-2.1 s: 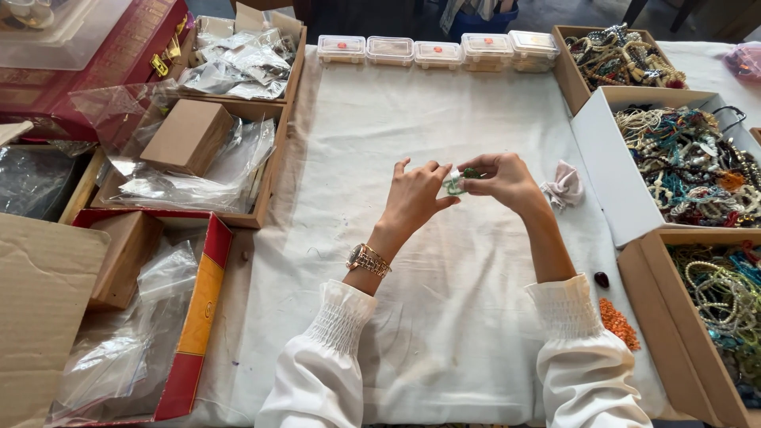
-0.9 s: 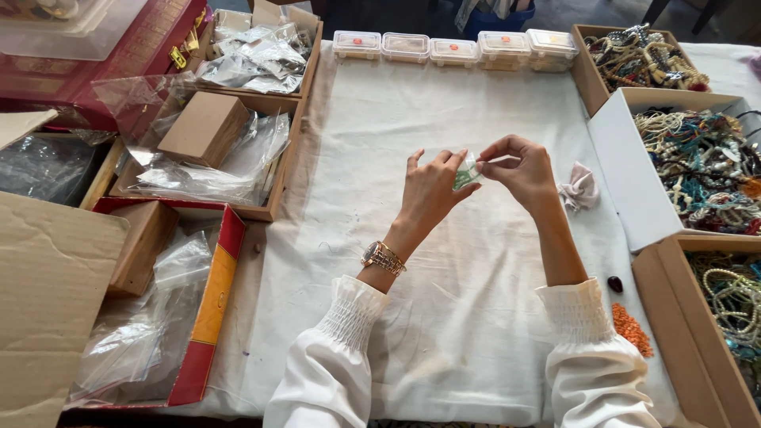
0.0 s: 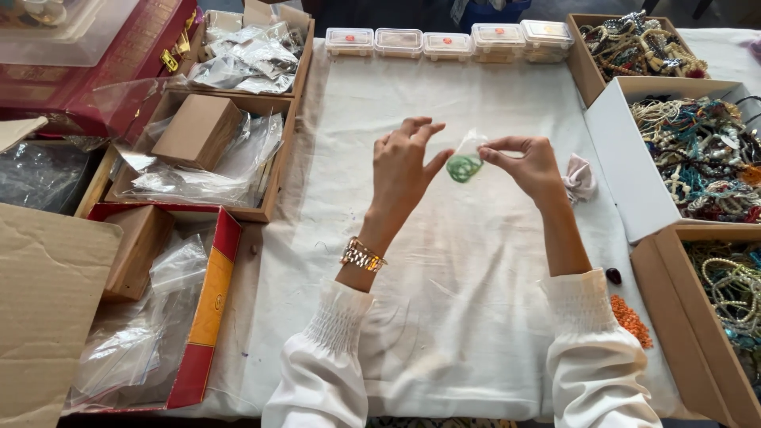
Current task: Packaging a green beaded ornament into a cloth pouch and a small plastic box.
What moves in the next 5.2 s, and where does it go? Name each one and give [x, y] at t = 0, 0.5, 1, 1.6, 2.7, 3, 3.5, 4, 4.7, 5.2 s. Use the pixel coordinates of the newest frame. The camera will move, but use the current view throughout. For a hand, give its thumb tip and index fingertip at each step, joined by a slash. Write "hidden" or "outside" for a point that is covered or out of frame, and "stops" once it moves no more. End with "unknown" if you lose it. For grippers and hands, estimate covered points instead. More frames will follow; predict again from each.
green beaded ornament in clear bag: [464, 164] [490, 163] [479, 176] [479, 177] [459, 187] [457, 176] [462, 162] [464, 161] [467, 156] [465, 153]
left hand: [452, 154]/[438, 124] [553, 363]/[575, 352] outside outside [455, 158]/[447, 136] [464, 161]/[456, 155] [459, 148]/[455, 143] [457, 152]/[452, 145] [472, 168]/[472, 137] [466, 153]/[461, 145]
right hand: [481, 151]/[484, 143] [489, 157]/[492, 151] [486, 161]/[488, 156] [483, 166]/[486, 159] [475, 162]/[469, 157] [477, 160]/[472, 145] [480, 151]/[478, 142] [473, 153]/[470, 147] [485, 143]/[479, 135] [483, 143]/[478, 138]

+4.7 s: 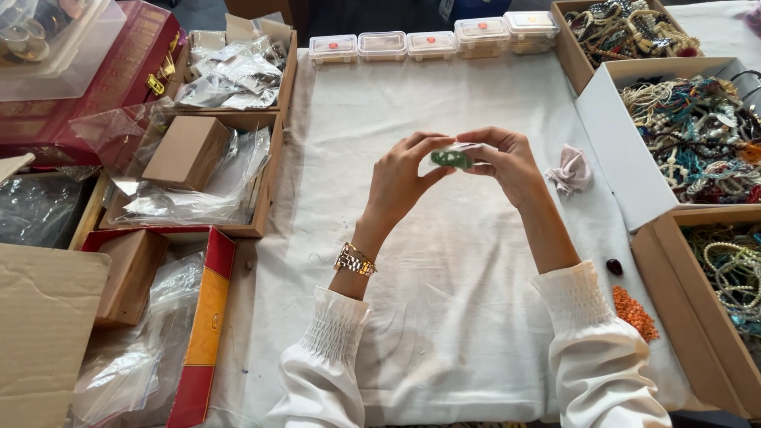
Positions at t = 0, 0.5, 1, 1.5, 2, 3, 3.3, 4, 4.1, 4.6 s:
green beaded ornament in clear bag: [451, 158] [448, 156] [448, 152] [452, 149] [457, 146] [457, 143] [459, 143] [452, 151] [451, 151] [451, 158]
left hand: [455, 170]/[453, 140] [448, 156]/[443, 148] [438, 151]/[432, 135] [424, 137]/[417, 128] [446, 158]/[428, 148] [439, 154]/[435, 149] [438, 148]/[432, 148] [439, 142]/[439, 139] [438, 142]/[440, 140] [439, 151]/[436, 146]
right hand: [468, 145]/[462, 137] [465, 145]/[461, 140] [466, 145]/[461, 135] [472, 138]/[470, 131] [477, 134]/[475, 125] [479, 133]/[477, 124] [479, 132]/[478, 122] [469, 139]/[465, 135] [470, 139]/[466, 137] [467, 144]/[465, 137]

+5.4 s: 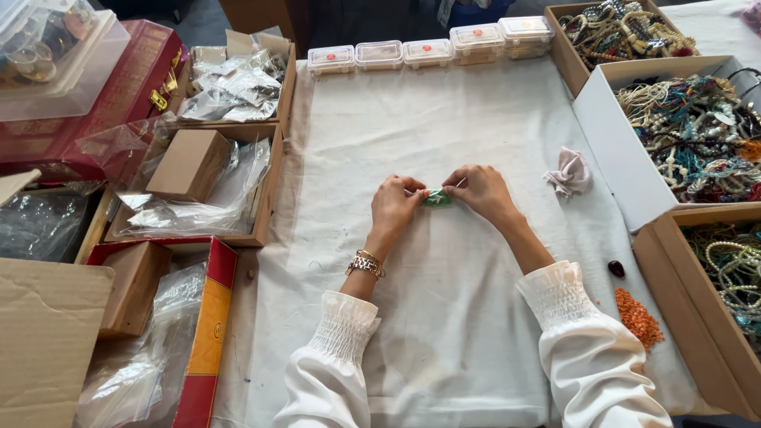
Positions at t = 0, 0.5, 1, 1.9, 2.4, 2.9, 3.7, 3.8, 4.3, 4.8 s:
green beaded ornament in clear bag: [438, 197] [437, 196] [439, 193] [368, 178] [370, 180] [356, 180] stops
left hand: [427, 191]/[421, 188] [432, 194]/[422, 183] [435, 198]/[431, 181] [364, 179]/[357, 174] [367, 179]/[364, 172] [464, 211]/[439, 173] outside/[494, 421] outside/[472, 408] outside outside
right hand: [446, 189]/[445, 183] [445, 190]/[443, 178] [440, 202]/[441, 189] [449, 184]/[448, 175] [448, 197]/[446, 187] [449, 190]/[447, 182] [454, 176]/[453, 173] [455, 181]/[453, 177] [464, 167]/[460, 165] [459, 170]/[457, 169]

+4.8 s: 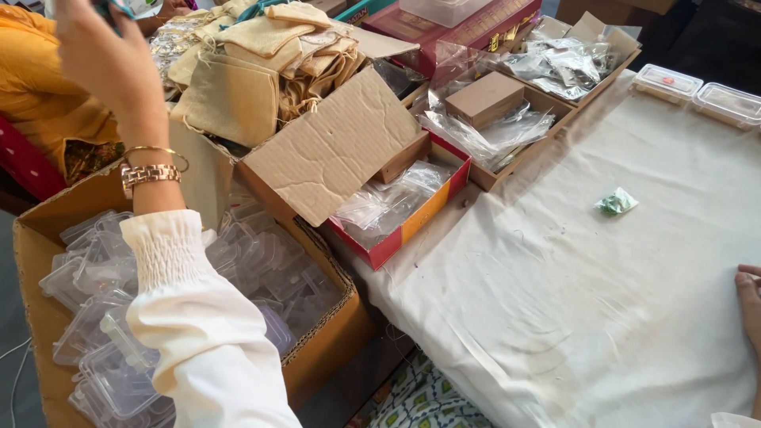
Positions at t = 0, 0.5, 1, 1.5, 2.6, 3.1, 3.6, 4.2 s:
green beaded ornament in clear bag: [616, 203] [616, 203] [616, 203] [616, 203] [616, 203] [620, 200] [619, 213] [633, 177]
beige drawstring cloth pouch: [234, 99] [262, 84] [244, 51] [712, 214] [666, 219] [669, 231] stops
teal cloth pouch: [109, 12] [227, 57] [227, 57] [227, 57] hidden hidden hidden hidden
left hand: [141, 21]/[131, 8] [284, 82]/[262, 66] [237, 13]/outside [728, 167]/[752, 129] [623, 185]/[618, 175] [628, 184]/[600, 186] [623, 211]/[611, 196] [649, 174]/[641, 146]
right hand: [743, 276]/[739, 273] [744, 272]/[745, 271] [745, 272]/[748, 266] [745, 285]/[745, 277] [750, 269]/[752, 262] [741, 272]/[742, 264] [731, 276]/[734, 268] [728, 273]/[729, 265]

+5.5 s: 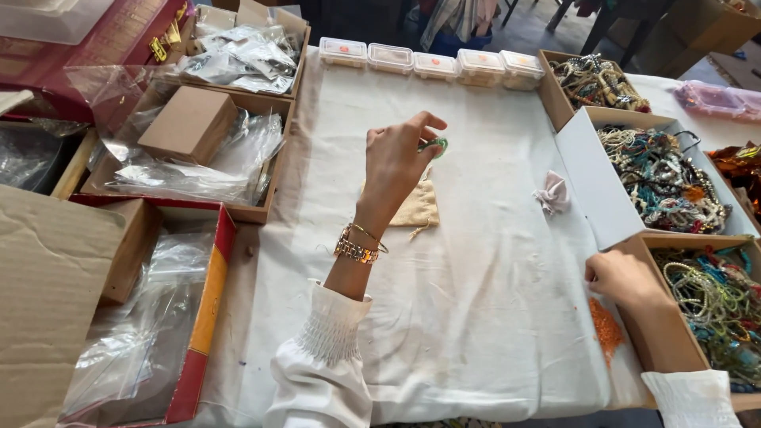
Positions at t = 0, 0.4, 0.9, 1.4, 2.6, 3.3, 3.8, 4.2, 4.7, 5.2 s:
green beaded ornament in clear bag: [436, 146] [436, 146] [436, 160] [441, 169] [481, 153] [492, 147] [487, 152] [475, 169] [464, 173] [470, 151]
beige drawstring cloth pouch: [416, 206] [416, 206] [416, 206] [416, 206] [398, 204] [396, 204] [388, 202] [387, 204] [445, 178] [451, 154]
left hand: [443, 147]/[443, 131] [443, 146]/[443, 130] [443, 158]/[444, 144] [446, 170]/[446, 151] [409, 237]/[417, 166] [434, 200]/[423, 178] [433, 209]/[422, 189] [426, 196]/[430, 171] [442, 167]/[438, 159] [437, 145]/[431, 141]
right hand: [594, 283]/[592, 279] [555, 367]/[558, 353] [581, 397]/[552, 378] [601, 355]/[572, 351] [496, 143]/[495, 132] [506, 138]/[509, 129] [500, 142]/[502, 132] [489, 157]/[488, 146] [477, 160]/[473, 152] [485, 150]/[484, 142]

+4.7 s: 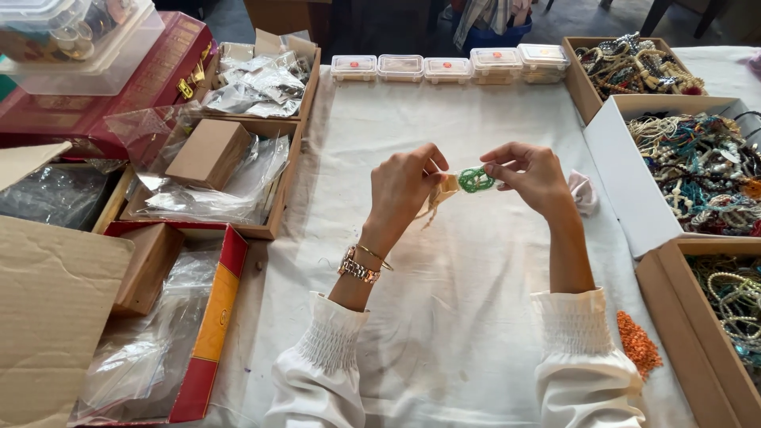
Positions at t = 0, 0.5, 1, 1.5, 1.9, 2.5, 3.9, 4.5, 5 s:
green beaded ornament in clear bag: [476, 180] [479, 157] [454, 174] [448, 178] [446, 183] [443, 185] hidden hidden hidden
beige drawstring cloth pouch: [441, 190] [443, 167] [438, 186] [442, 186] [445, 180] [443, 181] [439, 183] [452, 188] [477, 159]
left hand: [447, 176]/[443, 168] [440, 155]/[434, 152] [440, 161]/[435, 149] [446, 162]/[436, 155] [443, 162]/[438, 159] [438, 162]/[436, 159] [441, 153]/[434, 151] [447, 149]/[440, 147] [469, 171]/[459, 163]
right hand: [487, 166]/[484, 157] [493, 155]/[492, 147] [464, 167]/[460, 157] [467, 171]/[469, 164] [467, 175]/[471, 172] [460, 175]/[453, 168] [458, 177]/[446, 173] [455, 188]/[455, 178] [492, 146]/[499, 132]

